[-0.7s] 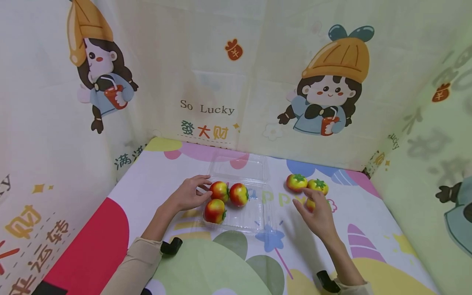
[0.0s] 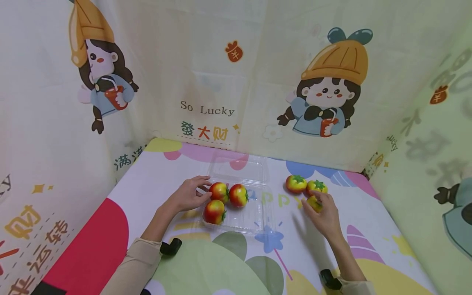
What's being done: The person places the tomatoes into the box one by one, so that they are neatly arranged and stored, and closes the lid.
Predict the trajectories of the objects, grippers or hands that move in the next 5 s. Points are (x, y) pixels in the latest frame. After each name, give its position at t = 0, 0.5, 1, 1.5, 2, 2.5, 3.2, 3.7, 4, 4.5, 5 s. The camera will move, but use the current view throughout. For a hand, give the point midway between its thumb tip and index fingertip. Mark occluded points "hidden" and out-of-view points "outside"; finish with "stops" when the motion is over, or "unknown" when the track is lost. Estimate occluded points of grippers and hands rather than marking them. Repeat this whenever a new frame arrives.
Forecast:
red and yellow tomato: (316, 203) (318, 203) (320, 204) (322, 206) (323, 206) (323, 206) (317, 203) (308, 203) (304, 203) (297, 202) (292, 201)
right hand: (309, 200) (314, 199) (318, 201) (321, 205) (322, 207) (322, 207) (316, 203) (308, 202) (303, 202) (297, 201) (291, 200)

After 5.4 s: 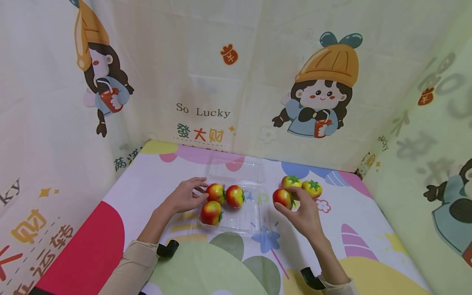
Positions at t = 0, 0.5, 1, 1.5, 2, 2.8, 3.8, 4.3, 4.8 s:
red and yellow tomato: (282, 200) (277, 200) (269, 200) (260, 203) (253, 204) (244, 209) (233, 215) stops
right hand: (282, 199) (276, 200) (267, 201) (258, 203) (250, 205) (240, 210) (230, 215) (232, 215) (238, 213)

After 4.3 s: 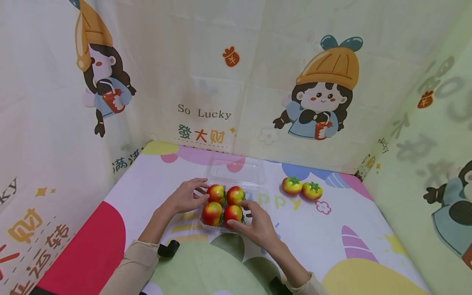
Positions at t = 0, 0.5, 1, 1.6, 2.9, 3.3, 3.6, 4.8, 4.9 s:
right hand: (233, 216) (239, 214) (247, 210) (254, 207) (275, 197) (278, 195) (280, 194) (287, 188) (287, 187)

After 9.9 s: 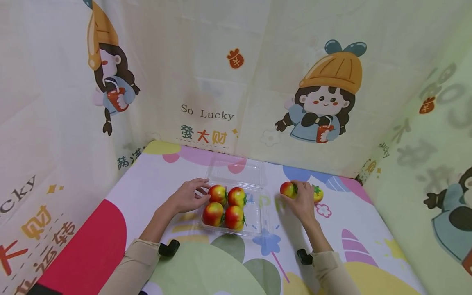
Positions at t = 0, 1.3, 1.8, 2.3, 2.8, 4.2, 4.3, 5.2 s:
red and yellow tomato: (288, 190) (285, 193) (282, 194) (276, 192) (270, 192) (257, 196) (257, 196) (255, 200)
right hand: (287, 190) (285, 194) (281, 193) (275, 192) (268, 192) (255, 197) stops

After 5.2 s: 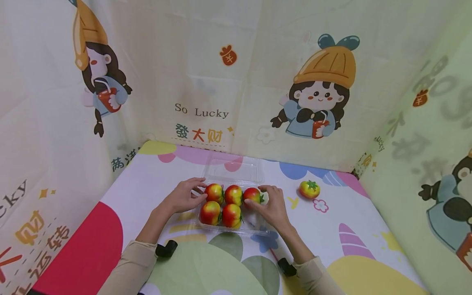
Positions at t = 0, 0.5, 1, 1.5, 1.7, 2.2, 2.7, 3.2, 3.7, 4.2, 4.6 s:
right hand: (252, 197) (259, 196) (268, 197) (277, 195) (282, 193) (290, 190) (295, 187) (299, 186) (304, 184) (305, 184) (307, 186)

